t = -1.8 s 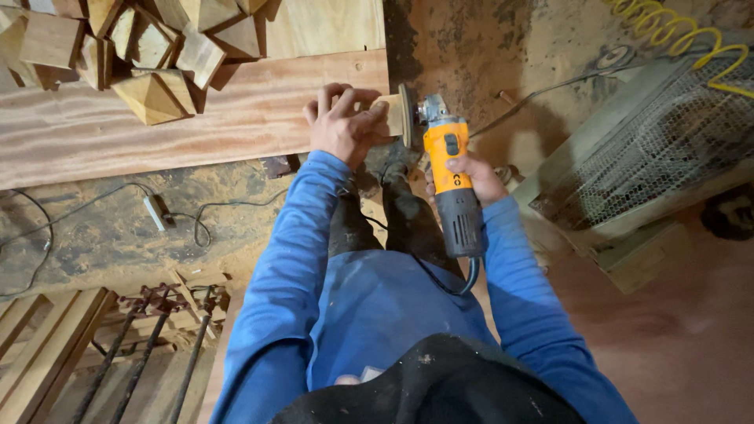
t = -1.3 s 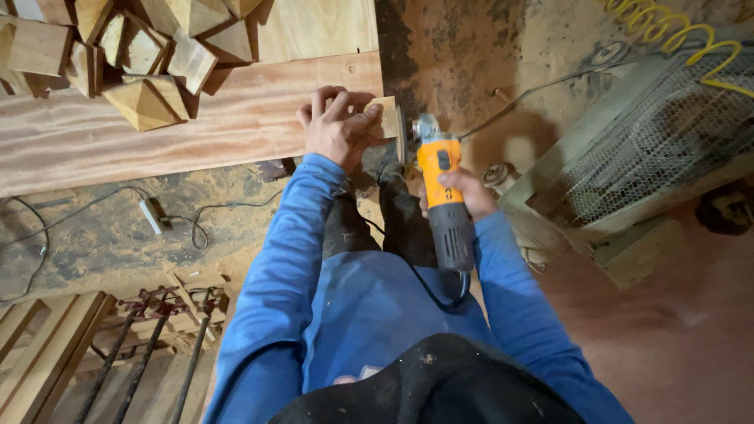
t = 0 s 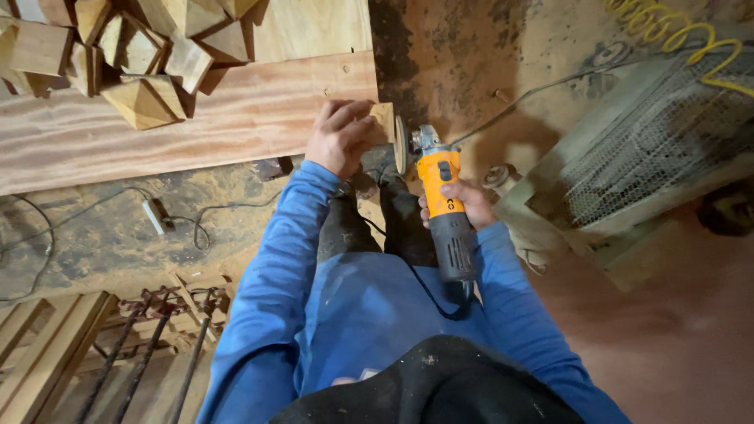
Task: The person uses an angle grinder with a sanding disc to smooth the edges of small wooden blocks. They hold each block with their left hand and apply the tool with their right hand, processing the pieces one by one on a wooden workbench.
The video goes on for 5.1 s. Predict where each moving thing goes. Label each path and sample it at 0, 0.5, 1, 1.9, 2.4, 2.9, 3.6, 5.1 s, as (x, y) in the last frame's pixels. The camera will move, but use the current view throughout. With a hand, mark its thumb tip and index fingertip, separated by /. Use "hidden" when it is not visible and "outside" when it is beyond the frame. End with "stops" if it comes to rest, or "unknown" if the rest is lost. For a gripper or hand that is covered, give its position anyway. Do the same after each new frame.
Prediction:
orange and black angle grinder: (442, 193) (442, 176) (444, 217) (445, 197) (445, 183) (448, 202) (444, 193) (463, 189)
left hand: (368, 142)/(373, 121) (369, 143)/(378, 123) (357, 140)/(377, 116) (369, 151)/(375, 123) (368, 147)/(375, 125) (366, 145)/(352, 105) (365, 159)/(373, 117) outside
right hand: (446, 191)/(426, 188) (446, 172)/(424, 170) (447, 211)/(430, 206) (448, 192)/(428, 187) (448, 181)/(428, 177) (448, 201)/(430, 196) (446, 191)/(426, 184) (468, 185)/(446, 182)

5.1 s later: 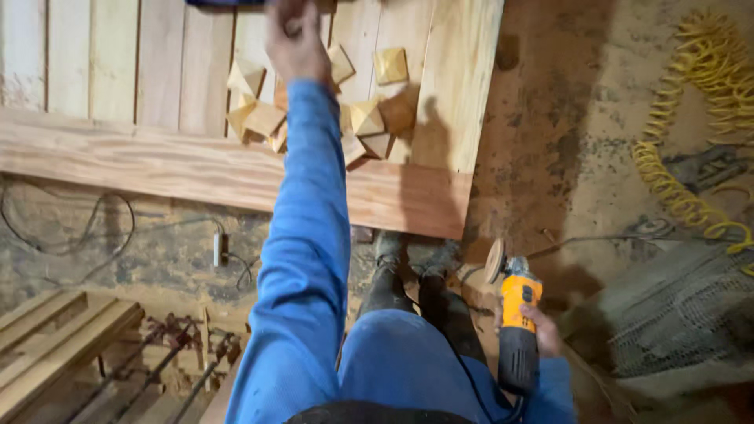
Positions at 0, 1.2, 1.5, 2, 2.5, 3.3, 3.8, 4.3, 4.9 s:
orange and black angle grinder: (518, 311) (539, 323) (511, 300) (497, 288) (493, 292) (500, 287) (510, 291) (491, 286) (486, 290)
small pyramid-topped wooden block: (391, 65) (470, 222) (474, 227) (474, 226) (474, 226) (472, 225) (460, 215) (465, 229) (467, 228)
left hand: (316, 18)/(302, 8) (453, 235)/(470, 200) (452, 246)/(466, 208) (454, 247)/(464, 210) (452, 246)/(461, 210) (448, 241)/(459, 206) (450, 237)/(450, 204) (445, 244)/(458, 212) (449, 248)/(459, 212)
right hand: (525, 309)/(503, 301) (524, 327)/(531, 303) (492, 304)/(512, 279) (477, 289)/(502, 270) (473, 291)/(502, 276) (481, 286)/(504, 273) (490, 293)/(506, 276) (472, 287)/(498, 271) (467, 291)/(493, 277)

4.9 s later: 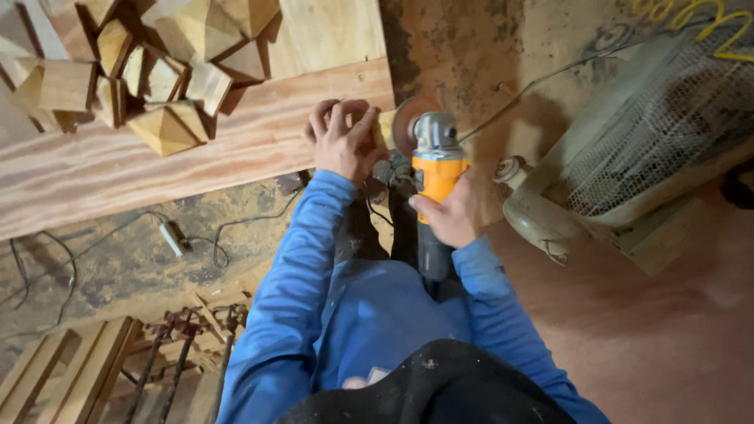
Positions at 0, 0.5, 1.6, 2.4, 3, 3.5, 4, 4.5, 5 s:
orange and black angle grinder: (438, 188) (473, 195) (452, 178) (442, 186) (476, 195) (454, 189) (454, 186) (452, 177) (439, 184)
left hand: (384, 155)/(378, 108) (373, 139)/(352, 84) (381, 152)/(373, 106) (379, 153)/(377, 106) (380, 148)/(354, 92) (378, 151)/(371, 115) (379, 154)/(373, 114) (376, 148)/(376, 113) (377, 154)/(375, 112)
right hand: (418, 198)/(443, 170) (450, 202)/(473, 179) (428, 190)/(451, 157) (421, 196)/(448, 164) (451, 201)/(470, 179) (432, 197)/(460, 166) (429, 198)/(454, 163) (432, 187)/(457, 159) (420, 193)/(450, 164)

